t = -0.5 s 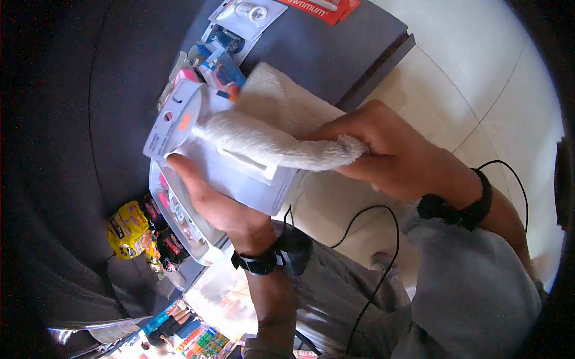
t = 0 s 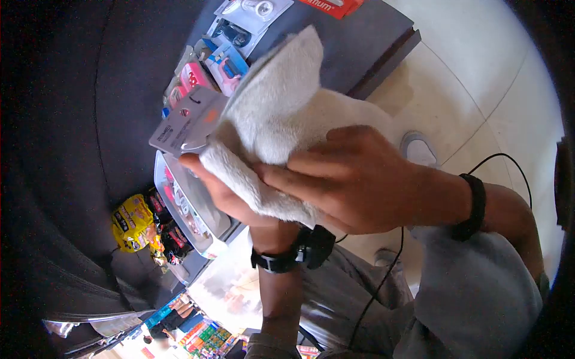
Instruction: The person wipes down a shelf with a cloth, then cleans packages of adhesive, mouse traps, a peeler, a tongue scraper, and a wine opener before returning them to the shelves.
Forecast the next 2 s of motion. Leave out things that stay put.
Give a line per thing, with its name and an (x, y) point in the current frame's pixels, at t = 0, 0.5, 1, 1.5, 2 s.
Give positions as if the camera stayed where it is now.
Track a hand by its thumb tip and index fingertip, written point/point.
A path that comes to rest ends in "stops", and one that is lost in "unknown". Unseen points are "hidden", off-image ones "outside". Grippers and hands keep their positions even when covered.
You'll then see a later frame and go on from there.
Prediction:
white cleaning cloth: (283, 135) (347, 124) (287, 125) (325, 113) (413, 112)
white wine opener in blister pack: (199, 130) (208, 166) (205, 124) (254, 140) (324, 84)
left hand: (193, 165)/(203, 125) (137, 180)/(180, 93) (180, 183)/(229, 108) (197, 141)/(245, 96) (293, 68)/(303, 60)
right hand: (313, 204)/(272, 173) (379, 145)/(364, 131) (334, 205)/(291, 195) (387, 144)/(351, 128) (408, 104)/(412, 100)

